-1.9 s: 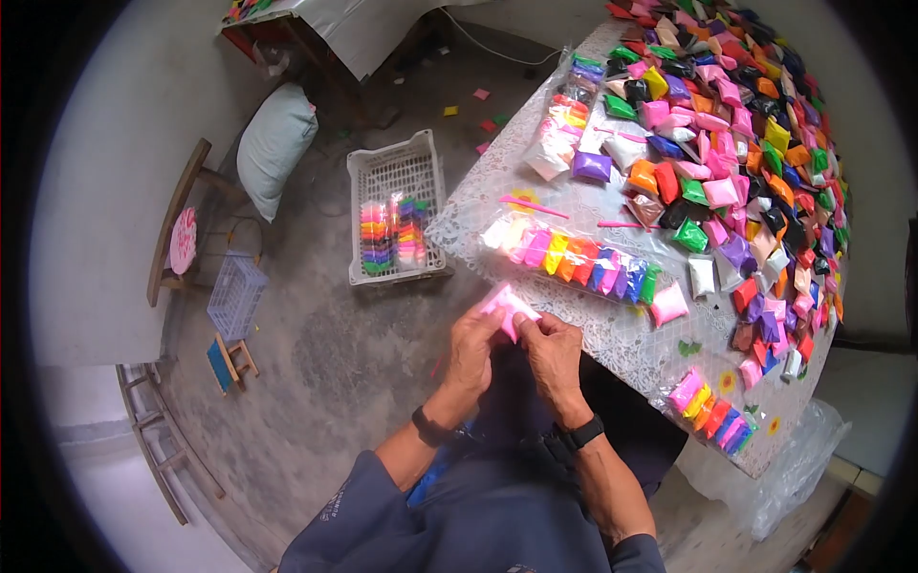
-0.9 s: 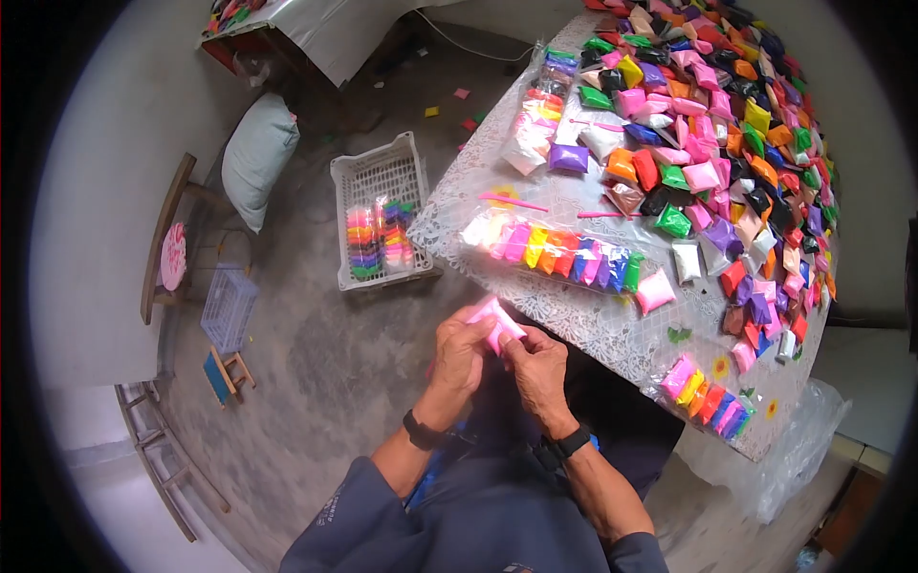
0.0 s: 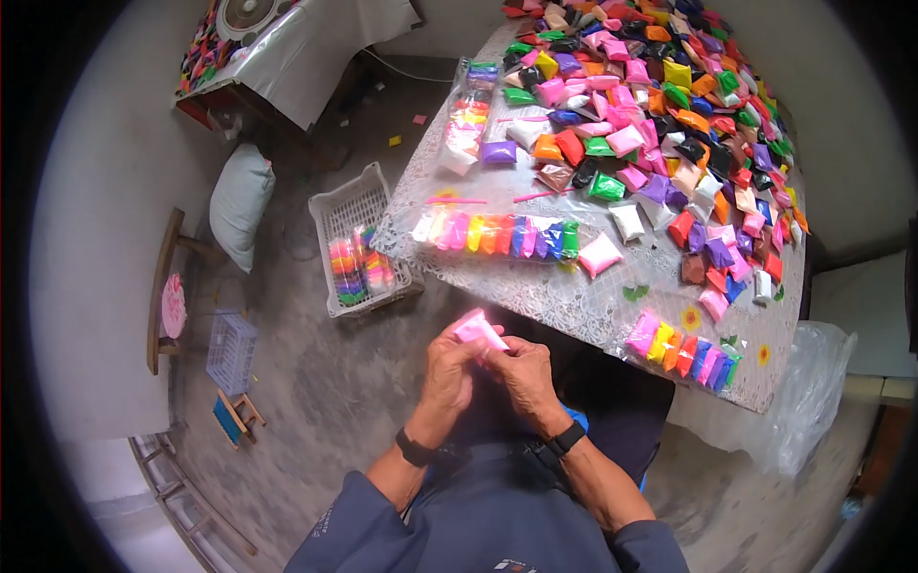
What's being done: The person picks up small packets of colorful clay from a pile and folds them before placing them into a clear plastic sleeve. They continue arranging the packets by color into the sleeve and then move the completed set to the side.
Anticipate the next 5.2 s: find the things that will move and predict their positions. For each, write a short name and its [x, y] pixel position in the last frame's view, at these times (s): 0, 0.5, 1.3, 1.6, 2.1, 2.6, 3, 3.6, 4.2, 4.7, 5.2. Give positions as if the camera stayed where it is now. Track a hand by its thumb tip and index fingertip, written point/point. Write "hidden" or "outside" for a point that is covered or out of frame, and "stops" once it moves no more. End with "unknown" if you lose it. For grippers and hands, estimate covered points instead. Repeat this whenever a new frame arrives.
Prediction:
light pink clay packet: [480, 334] [501, 348] [550, 365] [560, 367] [576, 356] [596, 342] [607, 333] [610, 325] [619, 332] [617, 333] [660, 343]
partly filled clear sleeve of clay packets: [681, 352] [681, 352] [681, 352] [681, 352] [681, 352] [680, 351] [682, 352] [678, 355] [691, 350] [696, 350] [705, 351]
left hand: [481, 335]/[481, 309] [504, 350]/[497, 321] [551, 364]/[551, 338] [559, 365]/[560, 341] [577, 349]/[574, 325] [602, 350]/[599, 325] [614, 339]/[607, 326] [616, 328]/[613, 314] [625, 335]/[623, 326] [623, 336]/[622, 326] [662, 354]/[660, 332]
right hand: [484, 343]/[481, 347] [511, 358]/[503, 357] [552, 379]/[545, 384] [565, 379]/[554, 383] [662, 370]/[657, 361] [701, 349]/[706, 336] [682, 378]/[689, 371] [633, 369]/[622, 365] [653, 367]/[669, 342] [684, 373]/[683, 367] [679, 338]/[680, 324]

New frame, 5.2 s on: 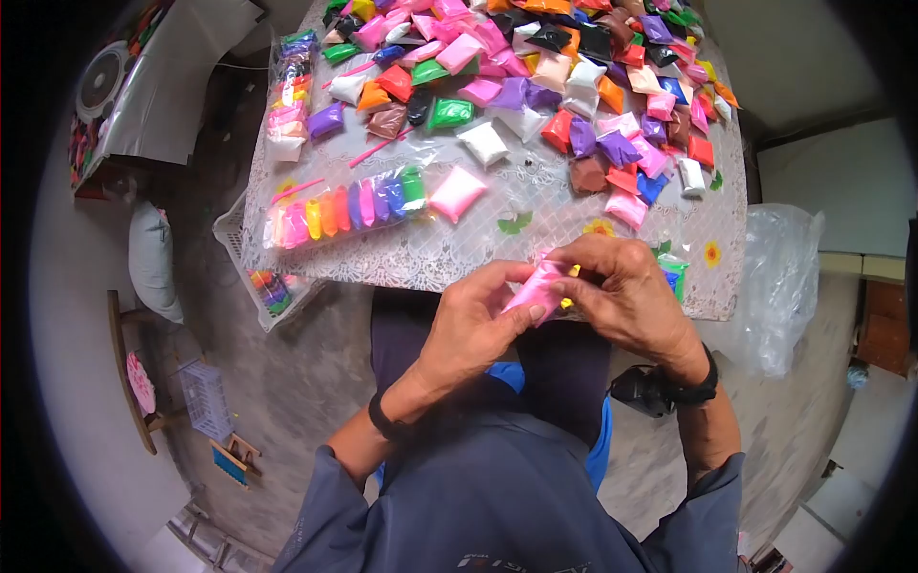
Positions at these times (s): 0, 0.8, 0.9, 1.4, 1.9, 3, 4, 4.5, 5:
light pink clay packet: [535, 292] [568, 222] [559, 224] [541, 245] [551, 267] [557, 290] [558, 291] [565, 293] [574, 293]
partly filled clear sleeve of clay packets: [602, 291] [611, 286] [611, 286] [607, 284] [614, 280] [605, 293] [617, 294] [622, 294] [625, 294]
left hand: [540, 305]/[536, 275] [548, 291]/[541, 266] [549, 290]/[535, 276] [550, 303]/[545, 288] [553, 308]/[560, 287] [549, 274]/[554, 260] [551, 274]/[558, 230] [564, 280]/[561, 259] [578, 277]/[572, 259]
right hand: [558, 281]/[556, 261] [585, 204]/[584, 201] [578, 203]/[575, 201] [553, 216]/[548, 218] [566, 236]/[550, 237] [575, 240]/[568, 228] [544, 350]/[538, 350] [559, 323]/[551, 317] [565, 316]/[562, 310]

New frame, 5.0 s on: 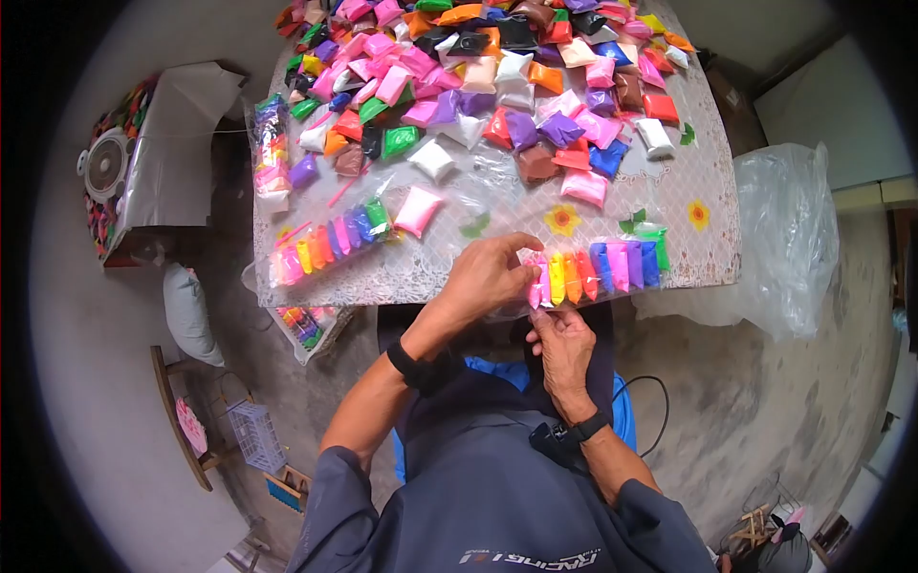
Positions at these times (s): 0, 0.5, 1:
left hand: [535, 266]/[530, 249] [544, 262]/[532, 247] [532, 301]/[525, 241]
right hand: [536, 307]/[536, 301] [539, 301]/[529, 302] [660, 319]/[667, 303]

